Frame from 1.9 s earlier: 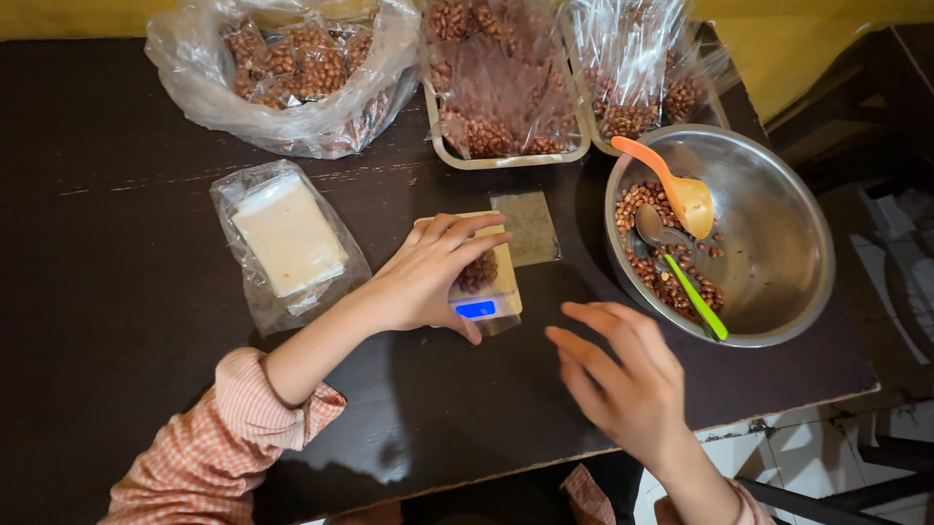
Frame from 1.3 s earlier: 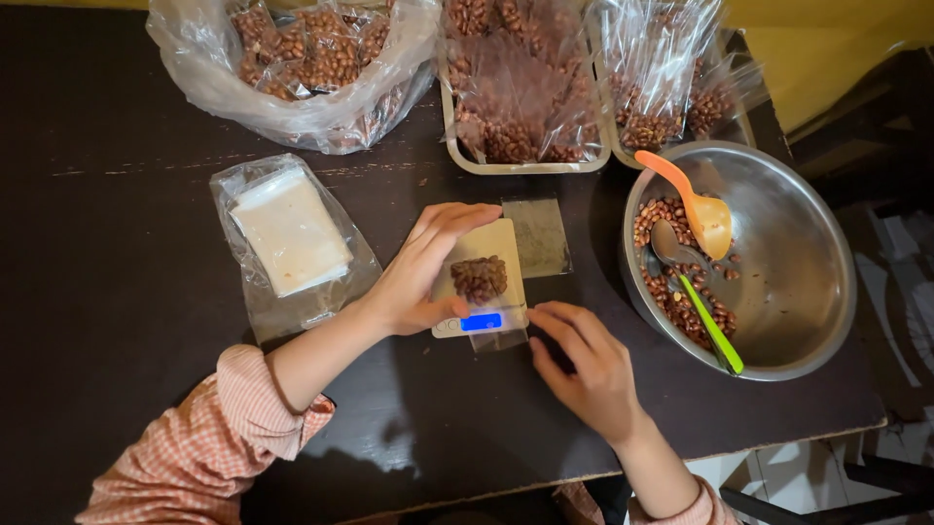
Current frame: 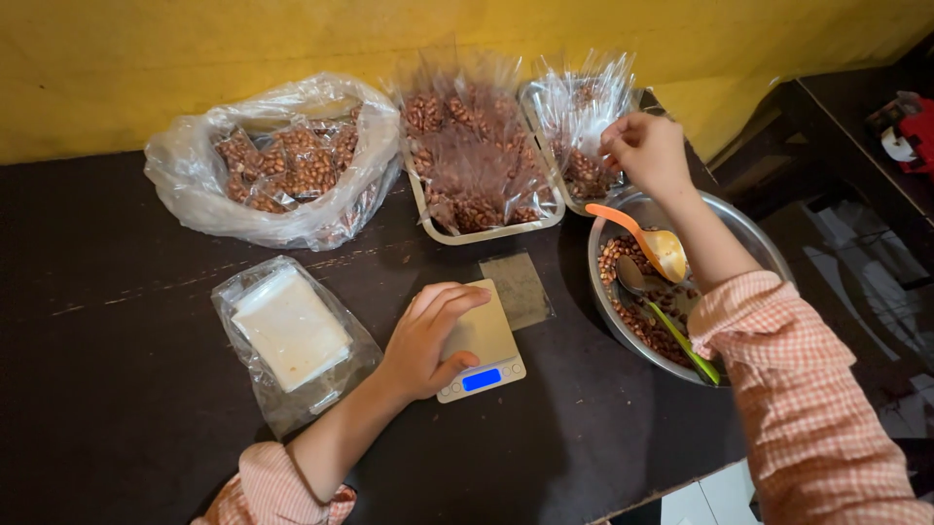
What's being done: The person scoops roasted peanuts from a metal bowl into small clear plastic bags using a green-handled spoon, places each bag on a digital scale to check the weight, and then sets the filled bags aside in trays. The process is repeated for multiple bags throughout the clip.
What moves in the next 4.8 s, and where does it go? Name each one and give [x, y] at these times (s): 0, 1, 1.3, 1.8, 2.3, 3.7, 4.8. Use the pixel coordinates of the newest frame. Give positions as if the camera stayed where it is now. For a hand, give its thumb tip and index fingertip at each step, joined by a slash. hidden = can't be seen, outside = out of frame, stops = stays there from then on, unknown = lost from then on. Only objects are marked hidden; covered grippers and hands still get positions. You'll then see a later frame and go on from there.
green-handled metal spoon: [661, 316] [661, 316] [661, 316] [661, 316] [630, 318] [703, 343] [767, 328]
small clear plastic bag: [515, 290] [524, 293] [528, 299] [500, 328] [496, 345] [539, 339] [612, 266]
left hand: [480, 367]/[488, 293] [485, 360]/[492, 305] [492, 337]/[488, 294] [471, 310]/[490, 322] [477, 327]/[484, 330] [525, 347]/[534, 342] [611, 276]/[612, 270]
right hand: [607, 140]/[605, 139] [534, 298]/[527, 260] [535, 291]/[542, 282] [535, 352]/[532, 324] [627, 367]/[634, 335] [748, 379]/[749, 362] [850, 357]/[834, 343]

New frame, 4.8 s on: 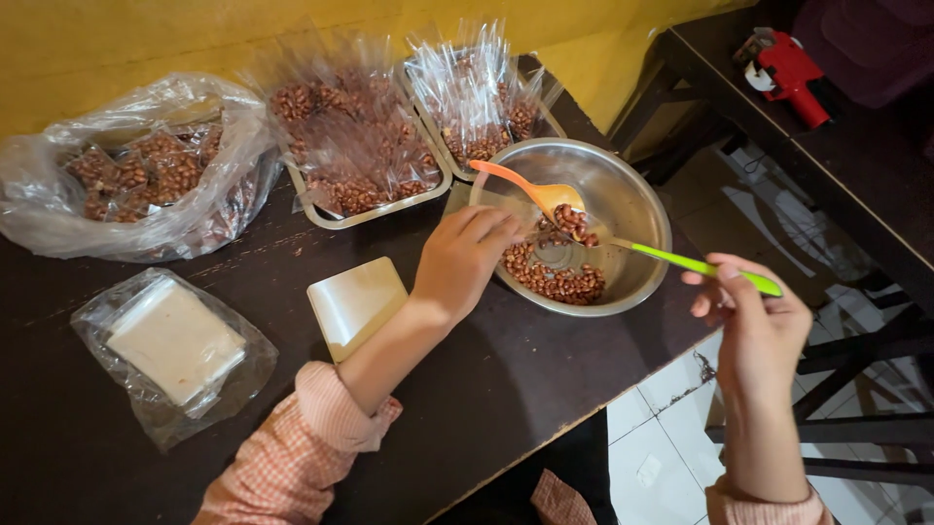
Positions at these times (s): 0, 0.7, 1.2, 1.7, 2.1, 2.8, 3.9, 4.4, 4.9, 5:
green-handled metal spoon: [660, 255] [631, 257] [652, 262] [589, 278] [649, 254] [645, 243] [546, 275] [556, 261] stops
small clear plastic bag: [506, 222] [533, 230] [508, 216] [506, 230] [519, 251] [531, 255] [471, 230] [356, 324] [311, 325] [307, 328]
left hand: [515, 234]/[513, 227] [544, 236]/[548, 205] [511, 184]/[522, 179] [504, 181]/[513, 171] [526, 206]/[538, 225] [530, 212]/[528, 244] [440, 196]/[465, 196] [334, 314]/[349, 302] [278, 346]/[290, 308] [277, 349]/[287, 309]
right hand: [724, 266]/[711, 256] [662, 280]/[652, 263] [704, 267]/[700, 259] [614, 286]/[612, 274] [703, 259]/[697, 251] [697, 255]/[694, 240] [559, 296]/[567, 297] [376, 295]/[367, 285] [359, 343]/[334, 326] [364, 339]/[336, 317]

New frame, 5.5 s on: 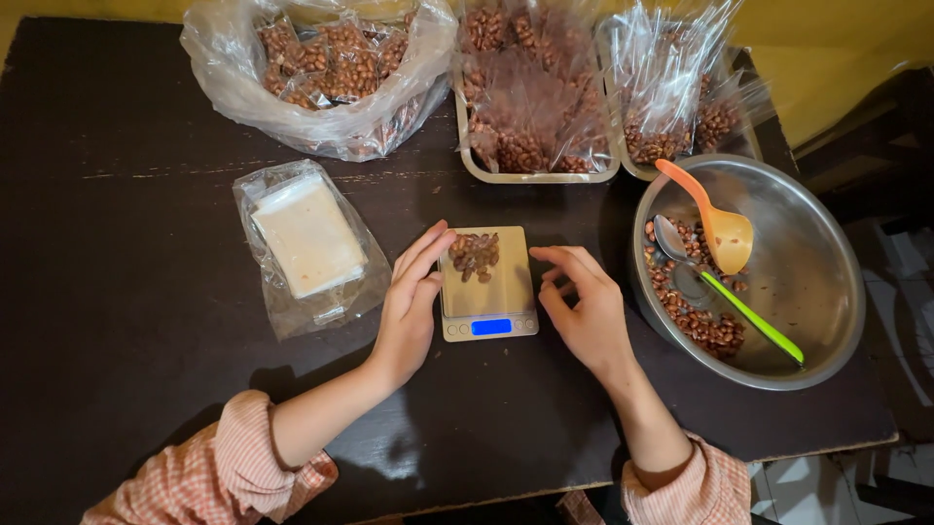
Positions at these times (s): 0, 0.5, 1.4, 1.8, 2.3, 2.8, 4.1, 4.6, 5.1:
green-handled metal spoon: [722, 290] [722, 290] [714, 279] [759, 276] [748, 303] [831, 308] [731, 285] [687, 300] [692, 300]
small clear plastic bag: [474, 267] [477, 262] [601, 309] [641, 351] [648, 352] [697, 334] [525, 281] [524, 291] [524, 291]
left hand: [432, 276]/[454, 235] [436, 281]/[452, 231] [625, 343]/[632, 314] [658, 388]/[672, 366] [660, 390]/[676, 367] [709, 396]/[704, 370] [533, 336]/[563, 265] [512, 368]/[564, 261] [513, 346]/[554, 267]
right hand: [549, 286]/[532, 253] [510, 297]/[486, 279] [753, 314]/[778, 281] [818, 289]/[836, 281] [842, 319]/[839, 312] outside [762, 307]/[781, 306] [688, 323]/[706, 325] [701, 326]/[717, 327]

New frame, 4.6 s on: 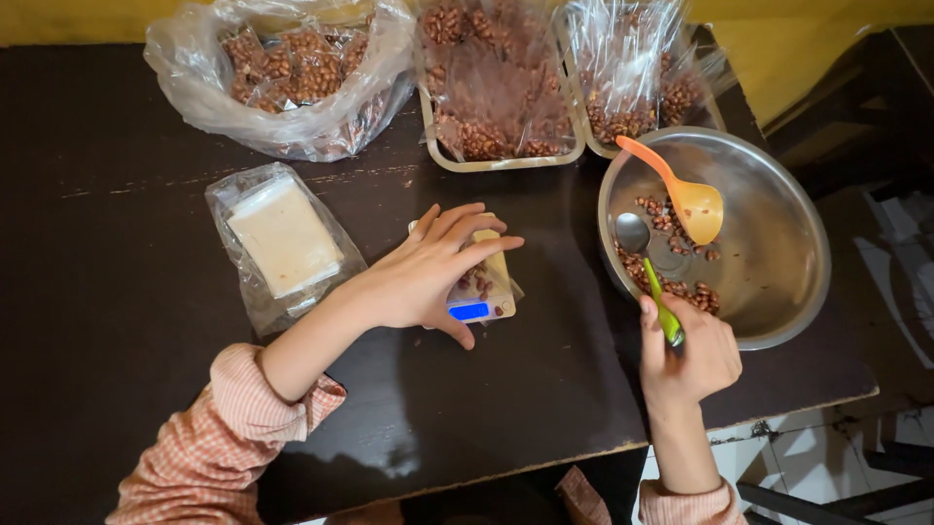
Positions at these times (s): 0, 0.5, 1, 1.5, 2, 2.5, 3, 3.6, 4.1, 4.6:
green-handled metal spoon: [651, 277] [654, 278] [651, 276] [662, 283] [731, 299] [711, 333] [705, 290] [699, 275] [693, 278] [690, 278]
small clear plastic bag: [479, 279] [479, 279] [481, 269] [541, 288] [581, 313] [578, 307] [481, 251] [468, 264] stops
left hand: [472, 355]/[514, 246] [474, 333]/[508, 253] [493, 261]/[509, 258] [554, 343]/[567, 289] [589, 355]/[594, 320] [584, 346]/[595, 315] [488, 252]/[500, 230] [472, 364]/[496, 237] [479, 333]/[488, 233] [453, 293]/[496, 245]
right hand: [644, 298]/[661, 298] [654, 299]/[669, 299] [657, 300]/[675, 302] [681, 306]/[700, 310] [798, 326]/[796, 325] [778, 389]/[795, 378] [754, 325]/[766, 319] [730, 303]/[743, 305] [726, 306]/[738, 309] [718, 300]/[726, 307]

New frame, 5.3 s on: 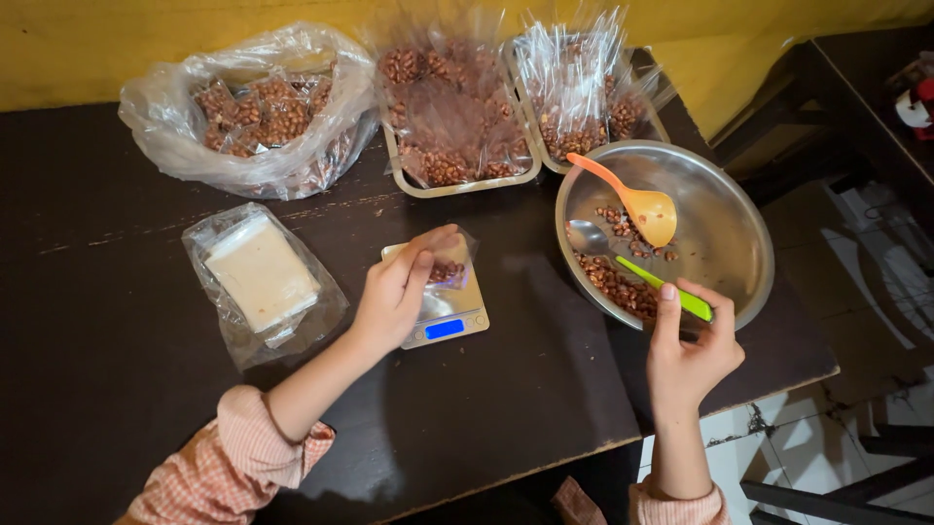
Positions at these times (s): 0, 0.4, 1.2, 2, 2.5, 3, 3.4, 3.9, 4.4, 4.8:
green-handled metal spoon: [635, 270] [646, 276] [667, 309] [633, 278] [615, 271] [643, 253] stops
small clear plastic bag: [445, 273] [483, 289] [523, 306] [433, 288] [430, 277] [430, 277] [426, 284] [609, 99] [608, 100] hidden
left hand: [424, 252]/[450, 229] [474, 287]/[483, 249] [535, 346]/[539, 302] [447, 359]/[452, 266] [439, 362]/[423, 248] [440, 353]/[418, 248] [441, 350]/[415, 243] [446, 341]/[431, 260] [445, 338]/[452, 264] [285, 312]/[302, 254]
right hand: [671, 284]/[679, 286] [693, 289]/[698, 289] [742, 346]/[758, 337] [626, 296]/[660, 304] [594, 302]/[638, 296] [487, 330]/[494, 297] [446, 302]/[437, 294] [648, 80]/[633, 75] [623, 115]/[600, 86] [434, 280]/[417, 271]

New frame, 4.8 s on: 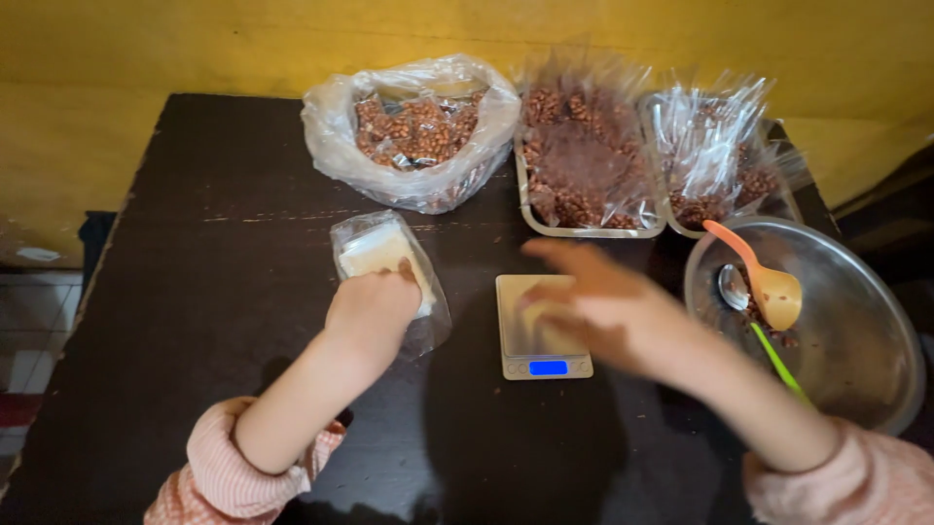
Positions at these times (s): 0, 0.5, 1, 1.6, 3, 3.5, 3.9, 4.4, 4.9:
green-handled metal spoon: [762, 337] [762, 337] [762, 337] [762, 337] [828, 381] [840, 424] [808, 416] outside outside
small clear plastic bag: hidden hidden [419, 293] [544, 338] [579, 368] [602, 376] [665, 361] [729, 302] [743, 330]
left hand: [375, 314]/[400, 262] [392, 296]/[399, 298] [406, 290]/[398, 301] [539, 319]/[573, 318] [584, 365]/[586, 372] [598, 377]/[600, 371] [644, 368]/[653, 347] [716, 292]/[720, 288] [746, 333]/[774, 303]
right hand: [545, 321]/[527, 308] [422, 297]/[417, 288] [439, 333]/[453, 330] [535, 371]/[542, 380] [903, 386]/[902, 378] [923, 451]/[929, 450] [884, 439]/[887, 444] outside outside

